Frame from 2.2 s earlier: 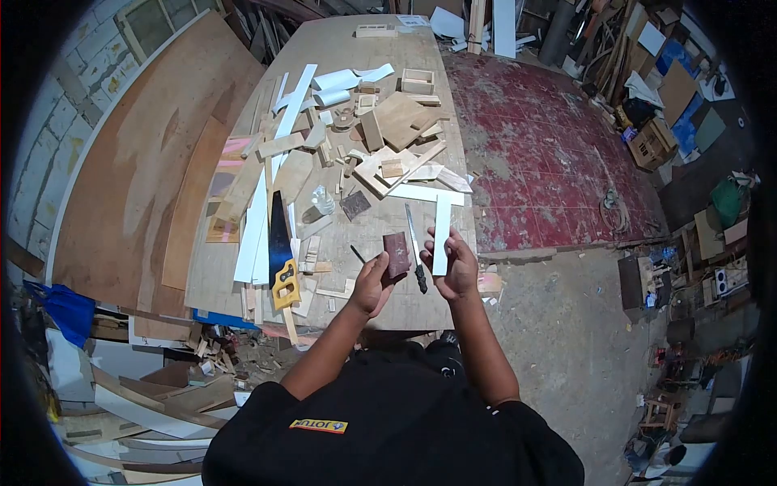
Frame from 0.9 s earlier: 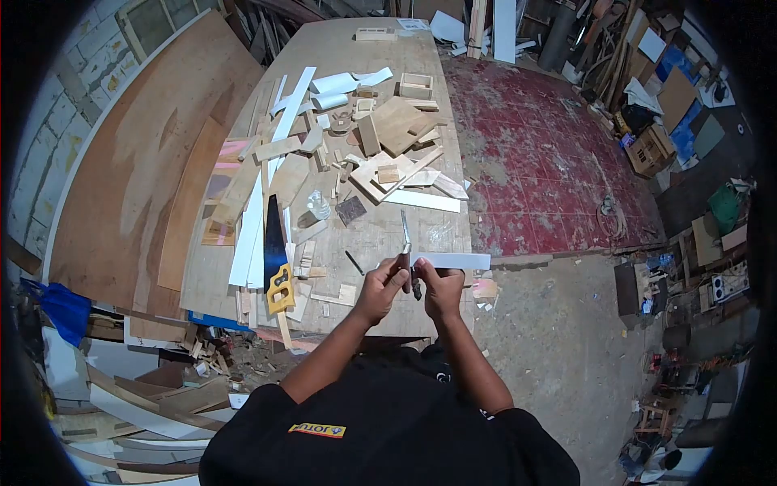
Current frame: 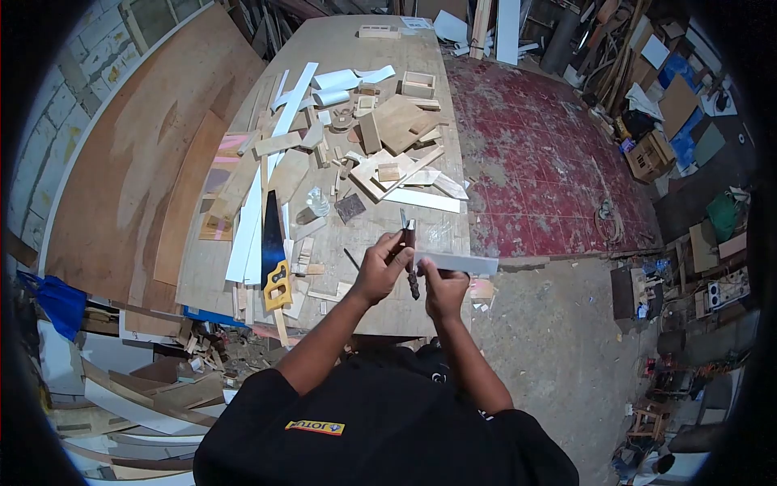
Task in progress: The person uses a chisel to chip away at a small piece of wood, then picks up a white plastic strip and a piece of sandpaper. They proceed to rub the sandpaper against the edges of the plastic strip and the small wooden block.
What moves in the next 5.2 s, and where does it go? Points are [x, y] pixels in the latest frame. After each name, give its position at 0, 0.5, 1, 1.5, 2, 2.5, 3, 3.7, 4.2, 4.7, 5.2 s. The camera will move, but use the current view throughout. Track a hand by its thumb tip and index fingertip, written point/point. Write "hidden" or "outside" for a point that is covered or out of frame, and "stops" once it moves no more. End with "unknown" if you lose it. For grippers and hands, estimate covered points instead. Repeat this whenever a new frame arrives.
short white plastic strip: [456, 262] [461, 248] [466, 229] [439, 236] [433, 245] [406, 262] [421, 270] [441, 258] [447, 259] [437, 270] [442, 264]
reddish-brown sandpaper block: [409, 242] [411, 253] [420, 263] [391, 241] [377, 242] [383, 248] [379, 253] [391, 258] [398, 264] [387, 255] [396, 260]
left hand: [411, 250]/[414, 236] [413, 258]/[418, 248] [420, 273]/[421, 262] [389, 243]/[398, 236] [372, 246]/[382, 236] [377, 253]/[386, 243] [374, 254]/[386, 256] [388, 264]/[398, 261] [399, 267]/[406, 261] [384, 263]/[394, 258] [393, 266]/[402, 262]
right hand: [426, 258]/[425, 260] [429, 251]/[428, 251] [438, 228]/[439, 230] [435, 236]/[432, 238] [418, 268]/[415, 260] [405, 282]/[400, 287] [432, 283]/[440, 284] [446, 262]/[452, 264] [420, 262]/[419, 261] [408, 271]/[407, 276] [413, 265]/[409, 269]

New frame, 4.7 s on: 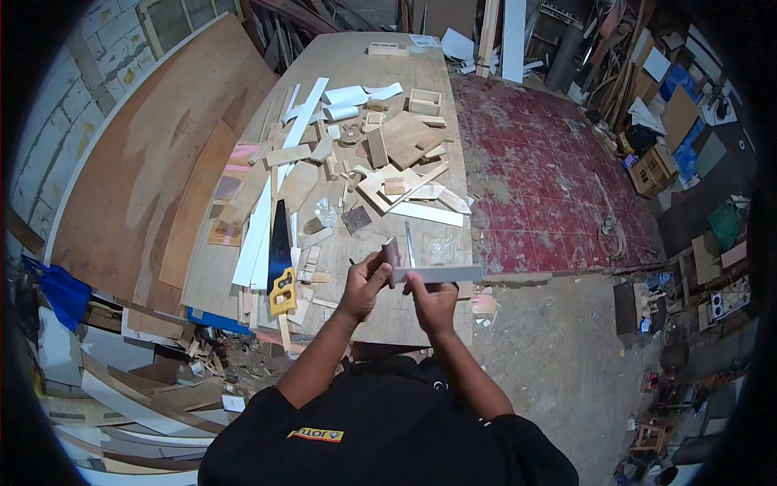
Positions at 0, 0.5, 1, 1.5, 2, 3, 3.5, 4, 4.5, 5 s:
short white plastic strip: [438, 275] [443, 269] [451, 252] [447, 249] [452, 234] [423, 237] [437, 260] [451, 244] [428, 257] [443, 265]
reddish-brown sandpaper block: [391, 259] [399, 264] [406, 264] [398, 261] [401, 269] [398, 265] [391, 256] [403, 272] [393, 263] [394, 261]
left hand: [388, 266]/[397, 262] [396, 269]/[405, 266] [407, 267]/[414, 263] [400, 265]/[407, 261] [406, 277]/[405, 266] [393, 268]/[404, 268] [386, 260]/[397, 260] [403, 275]/[410, 268] [393, 266]/[400, 260] [393, 263]/[400, 261]
right hand: [411, 275]/[409, 280] [415, 269]/[411, 273] [424, 252]/[421, 258] [419, 247]/[415, 253] [431, 230]/[432, 233] [406, 261]/[407, 257] [410, 266]/[409, 269] [423, 248]/[423, 251] [405, 274]/[408, 272] [416, 272]/[417, 273]

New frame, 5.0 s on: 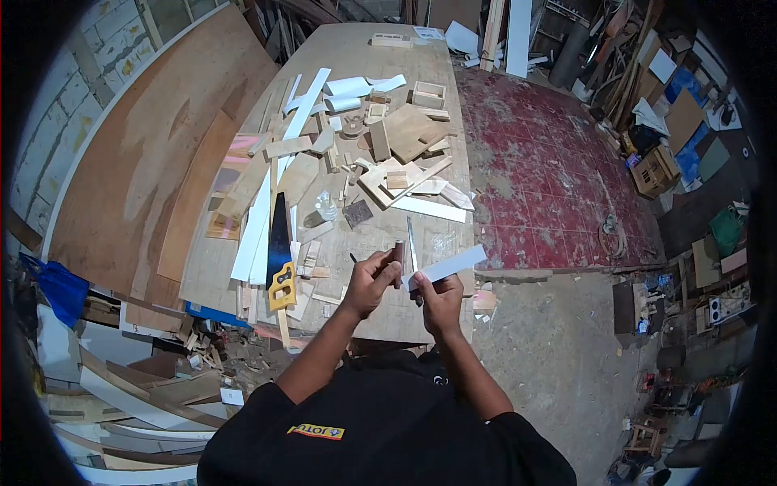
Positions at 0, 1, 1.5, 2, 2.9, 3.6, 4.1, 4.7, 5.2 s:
short white plastic strip: [448, 266] [456, 261] [464, 250] [464, 242] [450, 257] [439, 253] [465, 245] [455, 244] [459, 230]
reddish-brown sandpaper block: [398, 261] [407, 263] [411, 264] [416, 273] [405, 261] [401, 255] [413, 265] [408, 255] [412, 261]
left hand: [397, 264]/[403, 261] [410, 267]/[414, 263] [413, 269]/[416, 264] [418, 276]/[421, 269] [407, 265]/[412, 260] [401, 258]/[406, 256] [415, 270]/[422, 263] [408, 255]/[416, 248] [413, 264]/[418, 267]
right hand: [420, 272]/[422, 273] [430, 261]/[430, 262] [435, 253]/[435, 255] [438, 246]/[438, 246] [423, 266]/[426, 267] [415, 264]/[417, 264] [444, 240]/[444, 242] [429, 243]/[431, 244] [433, 242]/[435, 242]

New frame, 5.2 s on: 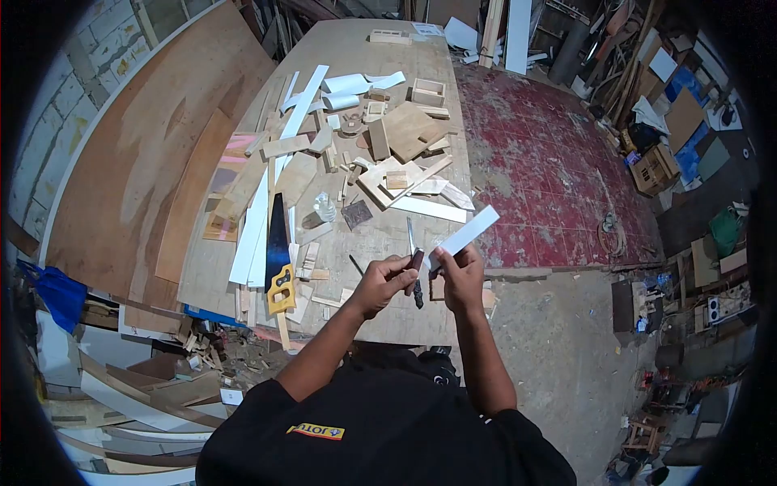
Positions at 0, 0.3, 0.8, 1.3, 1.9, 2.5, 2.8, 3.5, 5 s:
short white plastic strip: [463, 237] [445, 257] [471, 242] [450, 255] [456, 254] [427, 263] [456, 248] [498, 252] [525, 213]
reddish-brown sandpaper block: [414, 269] [413, 263] [420, 273] [414, 282] [410, 285] [398, 272] [412, 279] [462, 269] [480, 264]
left hand: [416, 272]/[420, 275] [411, 267]/[417, 268] [418, 274]/[428, 268] [407, 285]/[421, 285] [409, 289]/[420, 285] [394, 275]/[407, 281] [407, 281]/[418, 283] [462, 272]/[466, 279] [474, 264]/[483, 256]
right hand: [436, 249]/[438, 249] [421, 271]/[424, 267] [447, 245]/[446, 246] [424, 270]/[427, 271] [431, 269]/[431, 268] [408, 282]/[410, 279] [429, 265]/[432, 265] [480, 267]/[481, 266] [511, 221]/[509, 218]

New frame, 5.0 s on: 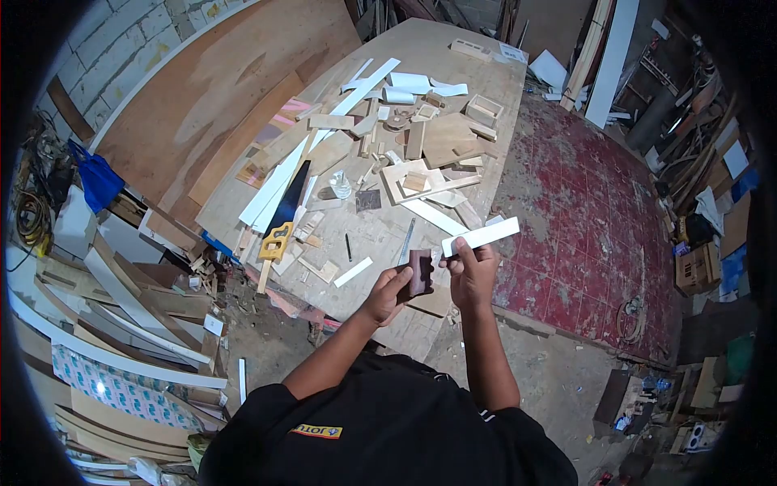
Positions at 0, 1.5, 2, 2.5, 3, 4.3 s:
short white plastic strip: [481, 236] [447, 228] [440, 237] [454, 251] [463, 246] [477, 246]
reddish-brown sandpaper block: [419, 272] [385, 257] [397, 259] [404, 263] [416, 272] [407, 254]
left hand: [409, 268]/[428, 267] [379, 257]/[391, 258] [394, 260]/[407, 259] [401, 263]/[414, 258] [415, 276]/[425, 271] [394, 250]/[413, 252]
right hand: [460, 238]/[463, 235] [424, 251]/[425, 246] [411, 251]/[414, 246] [419, 258]/[418, 259] [433, 269]/[436, 264] [446, 260]/[447, 251]

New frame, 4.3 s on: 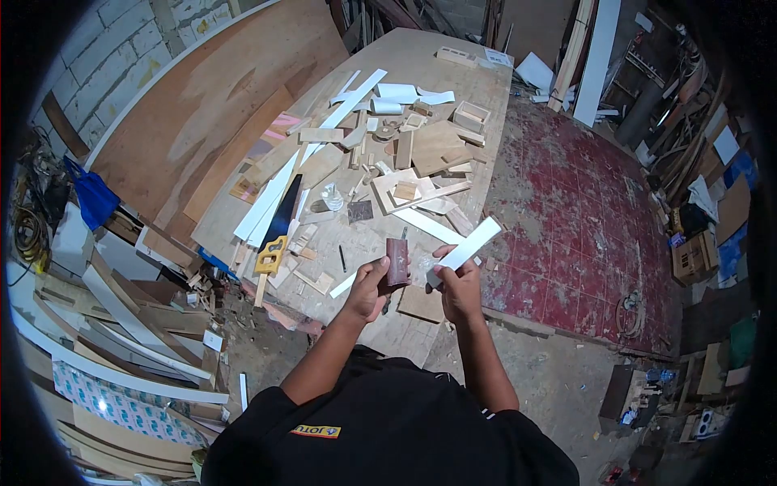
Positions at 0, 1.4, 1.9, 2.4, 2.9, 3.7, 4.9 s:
short white plastic strip: [465, 249] [421, 286] [413, 297] [418, 311] [434, 319] [426, 303] [364, 232]
reddish-brown sandpaper block: [397, 261] [395, 266] [395, 270] [393, 280] [403, 288] [374, 286] [354, 230]
left hand: [384, 258]/[403, 258] [387, 263]/[401, 266] [390, 271]/[402, 267] [389, 280]/[394, 290] [398, 286]/[401, 299] [370, 285]/[377, 279] [308, 229]/[313, 225]
right hand: [435, 264]/[436, 256] [421, 287]/[423, 268] [407, 273]/[404, 276] [406, 289]/[411, 298] [413, 299]/[417, 307] [417, 287]/[415, 288] [354, 242]/[365, 227]

